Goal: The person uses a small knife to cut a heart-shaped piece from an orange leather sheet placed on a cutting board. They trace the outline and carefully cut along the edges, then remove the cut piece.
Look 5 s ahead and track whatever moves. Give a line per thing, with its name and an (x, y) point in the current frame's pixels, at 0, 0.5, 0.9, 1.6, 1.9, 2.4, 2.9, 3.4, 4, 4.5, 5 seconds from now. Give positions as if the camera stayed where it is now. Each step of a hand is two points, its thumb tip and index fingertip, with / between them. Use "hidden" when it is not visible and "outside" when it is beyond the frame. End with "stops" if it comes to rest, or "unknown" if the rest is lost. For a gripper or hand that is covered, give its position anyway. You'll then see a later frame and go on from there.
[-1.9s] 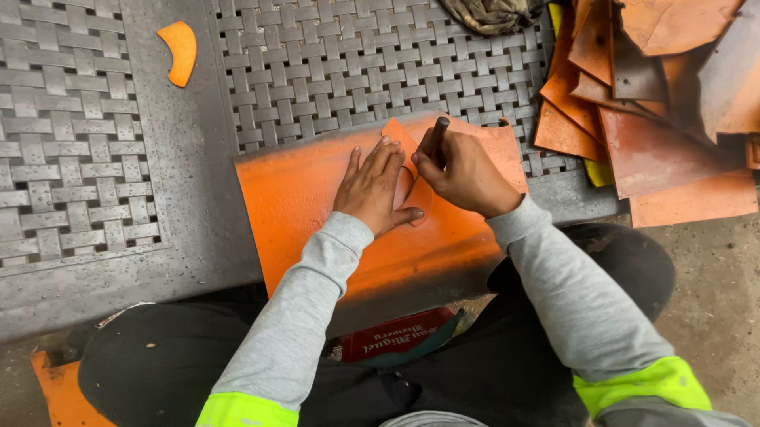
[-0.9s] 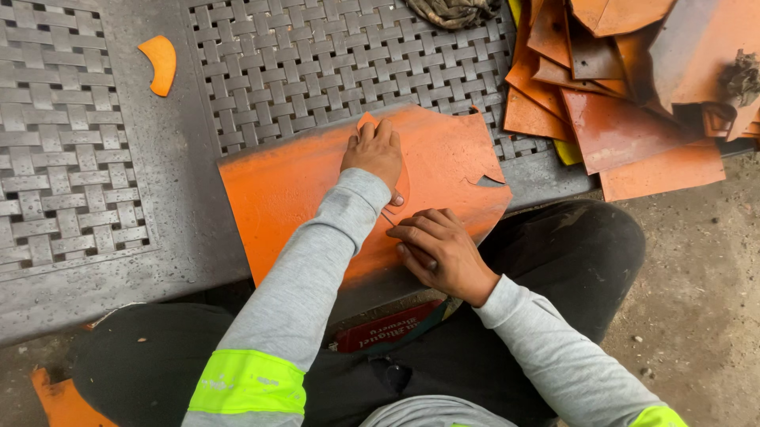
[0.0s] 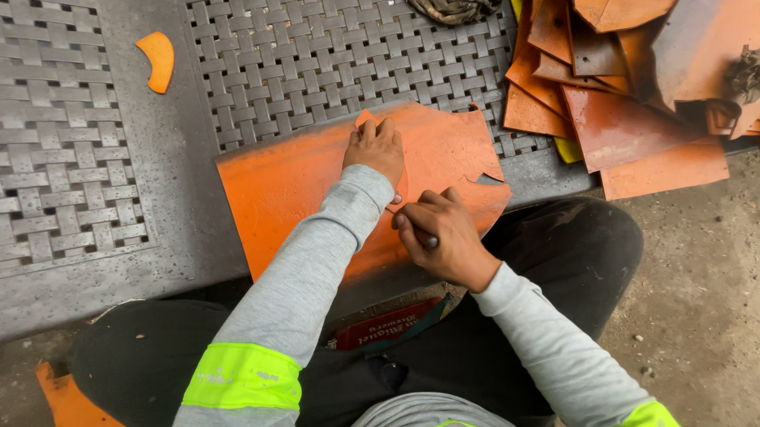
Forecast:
large orange sheet: (363, 209) (363, 209) (363, 209) (364, 231) (361, 236) (365, 227) (365, 227) (365, 227) (376, 234) (373, 239) (365, 238)
curved orange template: (400, 176) (396, 152) (283, 159) (241, 218) (240, 208) (243, 188) (238, 182) (238, 182) (262, 189) (256, 205) (257, 218)
dark-handled awl: (416, 231) (516, 164) (503, 163) (503, 163) (505, 175) (485, 181) (479, 188) (473, 184) (516, 170) (509, 178) (508, 177)
left hand: (391, 202)/(386, 145) (409, 195)/(381, 156) (301, 214)/(281, 183) (266, 250)/(228, 220) (258, 247)/(225, 215) (259, 233)/(222, 198) (441, 255)/(414, 192) (410, 229)/(386, 163) (287, 230)/(261, 213) (275, 234)/(247, 224) (274, 253)/(245, 243)
right hand: (404, 223)/(409, 230) (516, 140)/(497, 150) (491, 148)/(488, 140) (477, 177)/(479, 155) (485, 185)/(485, 168) (465, 198)/(461, 178) (459, 212)/(454, 193) (455, 207)/(450, 187) (493, 182)/(495, 160) (494, 188)/(495, 173) (501, 185)/(496, 170)

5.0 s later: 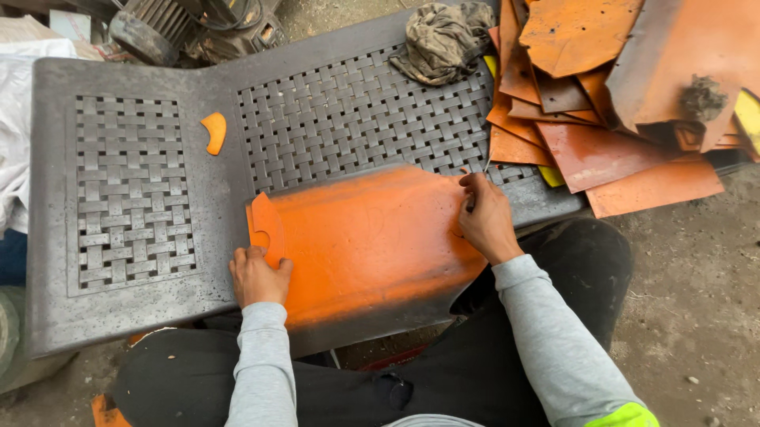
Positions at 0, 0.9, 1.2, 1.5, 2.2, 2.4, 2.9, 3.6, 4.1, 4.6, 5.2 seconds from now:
curved orange template: (272, 230) (417, 199) (426, 186) (424, 180) (418, 183) (416, 181) stops
dark-handled awl: (477, 187) (458, 190) (449, 185) (441, 192) (434, 197) (431, 192) (429, 190) stops
left hand: (285, 261)/(262, 252) (390, 193)/(398, 191) (386, 160)/(398, 149) (378, 168)/(392, 151) (386, 171)/(396, 152) (385, 163)/(395, 150) (387, 163)/(394, 151) (386, 163)/(392, 151) (384, 161)/(390, 148) stops
right hand: (472, 194)/(466, 182) (450, 191)/(444, 181) (442, 206)/(434, 190) (441, 221)/(428, 197) (420, 238)/(418, 202) (419, 237)/(418, 202) stops

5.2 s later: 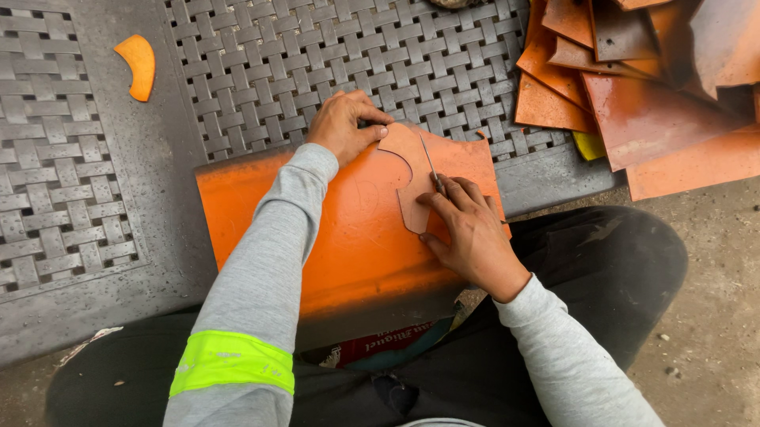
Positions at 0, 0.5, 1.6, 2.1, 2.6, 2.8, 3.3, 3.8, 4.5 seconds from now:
dark-handled awl: (437, 183) (437, 181) (438, 187) (442, 188) (537, 171) (524, 122) (461, 90) (450, 85) (441, 94)
left hand: (384, 133)/(388, 122) (384, 132)/(388, 120) (386, 135)/(391, 126) (404, 176)/(409, 163) (414, 229)/(412, 153) (412, 230)/(411, 152) (412, 224)/(413, 152) (409, 223)/(415, 153) (403, 207)/(413, 159)
right hand: (424, 238)/(422, 195) (424, 238)/(422, 196) (428, 240)/(425, 199) (433, 242)/(429, 200) (518, 156)/(515, 143) (500, 115)/(486, 118) (443, 77)/(442, 96) (429, 76)/(430, 92) (416, 89)/(434, 107)

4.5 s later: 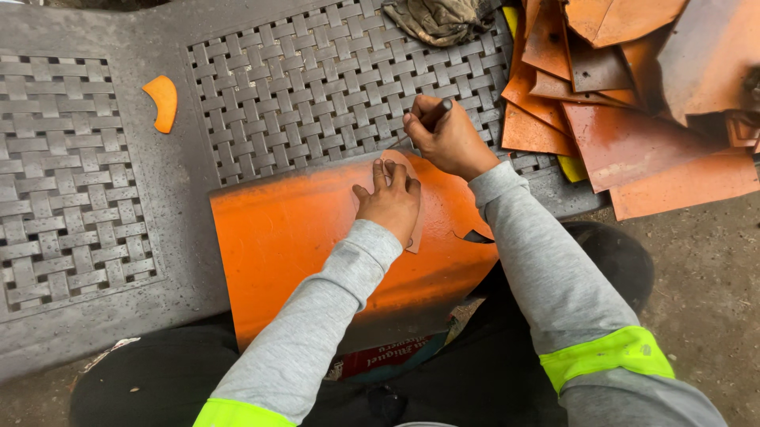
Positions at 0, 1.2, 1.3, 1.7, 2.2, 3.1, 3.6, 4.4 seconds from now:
curved orange template: (418, 197) (419, 205) (419, 207) (411, 165) (406, 159) (406, 159) (403, 160) (423, 197)
dark-handled awl: (427, 122) (463, 292) (505, 293) (441, 136) (394, 111) (385, 110) (440, 86) (443, 187)
left hand: (396, 225)/(405, 180) (405, 241)/(409, 187) (407, 230)/(407, 186) (436, 193)/(413, 167) (440, 200)/(418, 164) (437, 202)/(419, 173) (433, 195)/(414, 169) (424, 242)/(399, 143)
right hand: (404, 117)/(421, 133) (441, 277)/(454, 294) (477, 265)/(480, 283) (428, 131)/(437, 144) (377, 118)/(394, 128) (370, 121)/(388, 128) (426, 77)/(434, 84) (426, 189)/(419, 180)

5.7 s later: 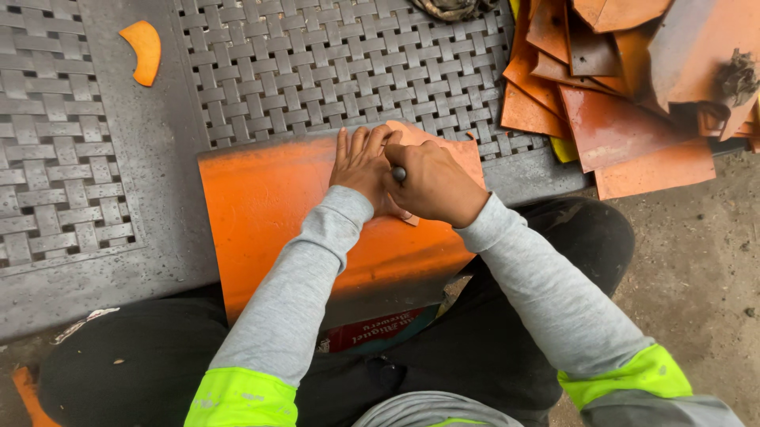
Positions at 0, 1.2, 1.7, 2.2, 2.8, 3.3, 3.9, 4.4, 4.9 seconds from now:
curved orange template: (406, 190) (415, 169) (415, 171) (413, 198) (413, 199) (414, 202) (414, 203) (414, 203) (424, 176)
dark-handled awl: (397, 172) (432, 136) (419, 133) (495, 266) (383, 259) (385, 253) (413, 273) (451, 263) (547, 224)
left hand: (407, 225)/(396, 133) (405, 222)/(397, 133) (405, 223)/(399, 137) (401, 209)/(406, 142) (400, 164)/(401, 134) (401, 163)/(403, 135) (402, 160)/(404, 136) (402, 162)/(402, 136) (411, 184)/(408, 140)
right hand: (391, 174)/(403, 174) (413, 136)/(425, 155) (400, 138)/(396, 132) (475, 254)/(467, 250) (383, 267)/(380, 230) (384, 245)/(387, 237) (398, 259)/(408, 273) (430, 256)/(441, 268) (540, 204)/(525, 218)

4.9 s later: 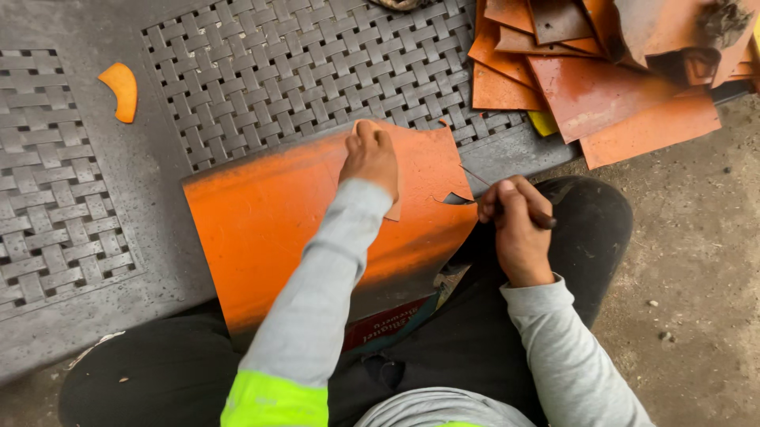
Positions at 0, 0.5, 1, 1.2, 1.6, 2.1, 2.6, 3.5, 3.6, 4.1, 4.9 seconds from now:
large orange sheet: (332, 228) (332, 228) (332, 228) (332, 228) (332, 228) (332, 228) (334, 228) (348, 145) (355, 140) (353, 171) (305, 157)
curved orange template: (392, 172) (290, 162) (208, 223) (209, 233) (209, 233) (209, 233) (209, 233) (209, 233) (238, 178) (269, 240) (235, 272)
dark-handled awl: (517, 204) (493, 193) (482, 197) (463, 201) (469, 201) (473, 198) (470, 203) (454, 190) (452, 205) (435, 215) (396, 154)
left hand: (388, 182)/(379, 139) (296, 211)/(282, 183) (247, 240)/(193, 219) (381, 251)/(345, 195) (435, 211)/(413, 159) (324, 159)/(287, 134) (253, 276)/(200, 265) (230, 201)/(209, 182) (236, 177)/(202, 150) (258, 219)/(219, 223) (247, 294)/(243, 282)
right hand: (507, 185)/(494, 201) (481, 176)/(476, 177) (466, 190)/(468, 177) (453, 199)/(449, 179) (456, 195)/(455, 179) (458, 195)/(457, 176) (460, 206)/(456, 181) (443, 180)/(439, 172) (444, 194)/(440, 188) (425, 214)/(414, 198) (382, 162)/(377, 148)

